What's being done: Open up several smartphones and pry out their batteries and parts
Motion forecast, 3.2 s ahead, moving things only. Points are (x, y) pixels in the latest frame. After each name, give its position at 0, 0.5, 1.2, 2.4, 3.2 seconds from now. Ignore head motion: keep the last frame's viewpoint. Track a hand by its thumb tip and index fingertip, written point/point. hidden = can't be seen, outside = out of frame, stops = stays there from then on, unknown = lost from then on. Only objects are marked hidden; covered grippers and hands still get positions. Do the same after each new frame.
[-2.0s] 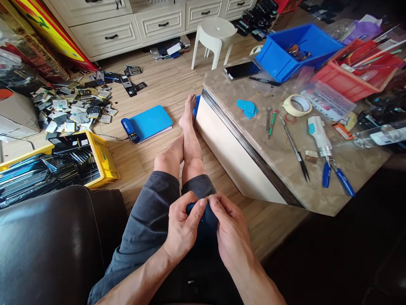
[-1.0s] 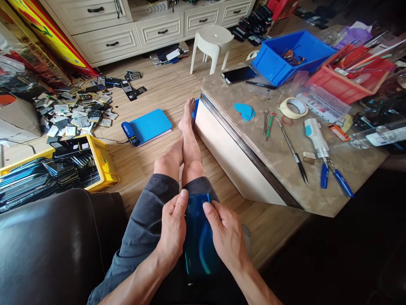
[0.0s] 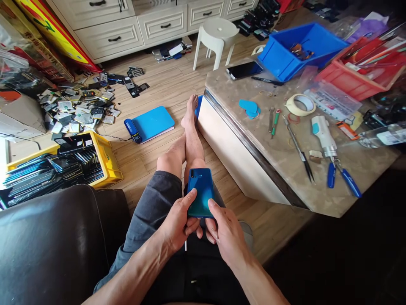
blue-teal smartphone: (200, 193) (204, 191) (193, 224) (215, 215) (222, 218)
left hand: (199, 187)/(196, 212) (207, 207)/(197, 230) (187, 182)/(189, 193) (215, 214)/(201, 233) (219, 225)/(216, 234)
right hand: (210, 197)/(215, 231) (214, 201)/(220, 232) (195, 230)/(207, 245) (227, 183)/(223, 207) (237, 171)/(219, 181)

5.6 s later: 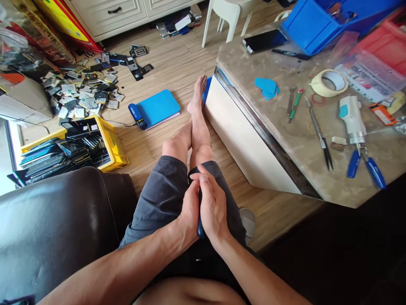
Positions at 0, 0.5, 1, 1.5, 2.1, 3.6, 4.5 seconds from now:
blue-teal smartphone: (200, 210) (195, 219) (203, 258) (203, 177) (203, 186) (195, 189) (196, 190)
left hand: (207, 181)/(218, 179) (199, 184)/(218, 191) (226, 215)/(228, 195) (200, 164)/(192, 152) (194, 158)/(186, 176) (177, 155)/(175, 176) (177, 156)/(172, 176)
right hand: (203, 175)/(191, 175) (198, 194)/(188, 184) (205, 210)/(188, 207) (210, 185)/(207, 170) (214, 188)/(206, 196) (205, 190)/(197, 197) (206, 193)/(204, 207)

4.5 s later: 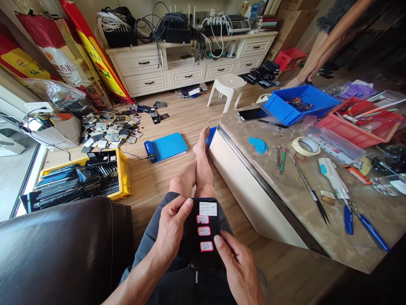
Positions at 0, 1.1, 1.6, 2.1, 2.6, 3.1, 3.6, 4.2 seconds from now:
blue-teal smartphone: (206, 232) (206, 233) (203, 229) (193, 221) (195, 223) (196, 230) (202, 239) (222, 216)
left hand: (192, 198)/(185, 216) (191, 199)/(182, 218) (189, 195)/(191, 190) (179, 193)/(207, 201) (194, 199)/(195, 208) (197, 195)/(189, 202) (202, 194)/(198, 204) (222, 229)/(215, 241)
right hand: (215, 237)/(212, 253) (214, 236)/(212, 253) (214, 235)/(207, 228) (213, 235)/(206, 239) (204, 242)/(208, 267) (207, 247)/(217, 273) (210, 234)/(217, 256) (240, 215)/(227, 228)

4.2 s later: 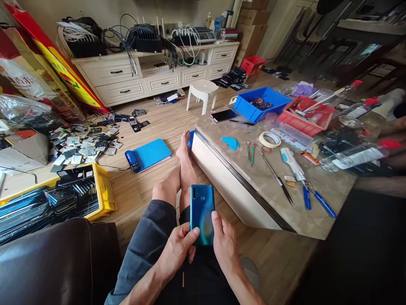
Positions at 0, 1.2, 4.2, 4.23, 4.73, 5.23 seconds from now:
black smartphone with cracked screen: hidden hidden (56, 287) (74, 272) (169, 247) (174, 241)
left hand: (201, 227)/(198, 241) (196, 216)/(199, 240) (46, 271)/(24, 264) (61, 261)/(41, 252) (173, 271)/(172, 217) unknown
right hand: (216, 211)/(209, 225) (212, 226)/(205, 249) (138, 245)/(139, 240) (134, 248)/(135, 245) (177, 221)/(183, 236) (190, 211)/(191, 203)

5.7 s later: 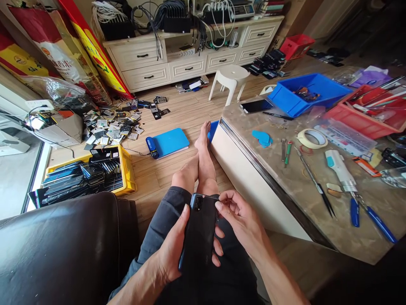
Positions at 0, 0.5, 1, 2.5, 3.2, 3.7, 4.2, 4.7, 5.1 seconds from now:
black smartphone with cracked screen: (199, 232) (206, 216) (208, 213) (211, 213) (196, 230) (197, 233) (199, 234) (202, 231) (198, 224)
dark phone back cover: (199, 234) hidden hidden hidden (198, 232) (198, 234) (201, 235) (210, 238) (209, 252)
left hand: (191, 204)/(201, 202) (212, 220)/(209, 205) (217, 226)/(200, 194) (220, 226)/(202, 196) (187, 201)/(218, 213) (187, 204)/(216, 212) (189, 205)/(215, 217) (196, 207)/(216, 214) (187, 201)/(212, 211)
right hand: (217, 200)/(219, 202) (219, 202)/(212, 196) (227, 203)/(213, 195) (230, 205)/(216, 196) (224, 203)/(219, 195) (217, 204)/(215, 199) (215, 208)/(214, 211) (227, 211)/(222, 211) unknown

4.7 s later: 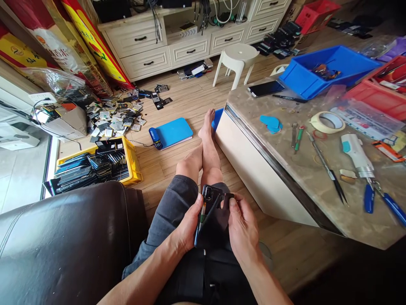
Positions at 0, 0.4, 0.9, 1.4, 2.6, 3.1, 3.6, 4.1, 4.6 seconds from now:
black smartphone with cracked screen: (207, 216) (203, 210) (197, 205) (203, 207) (194, 191) (198, 200) (195, 200) (197, 209) (198, 213)
dark phone back cover: (214, 222) (214, 235) (213, 265) (219, 243) hidden (184, 239) (172, 254) (166, 266) (166, 270)
long thin metal pry tool: (320, 156) (320, 156) (320, 156) (320, 156) (320, 156) (333, 158) (354, 186) (246, 213) (249, 222)
left hand: (201, 194)/(221, 201) (191, 189)/(216, 198) (186, 185)/(212, 193) (193, 196)/(211, 194) (233, 110)/(236, 111) (211, 181)/(215, 176) (198, 196)/(204, 195) (202, 191)/(207, 204) (201, 189)/(211, 206)

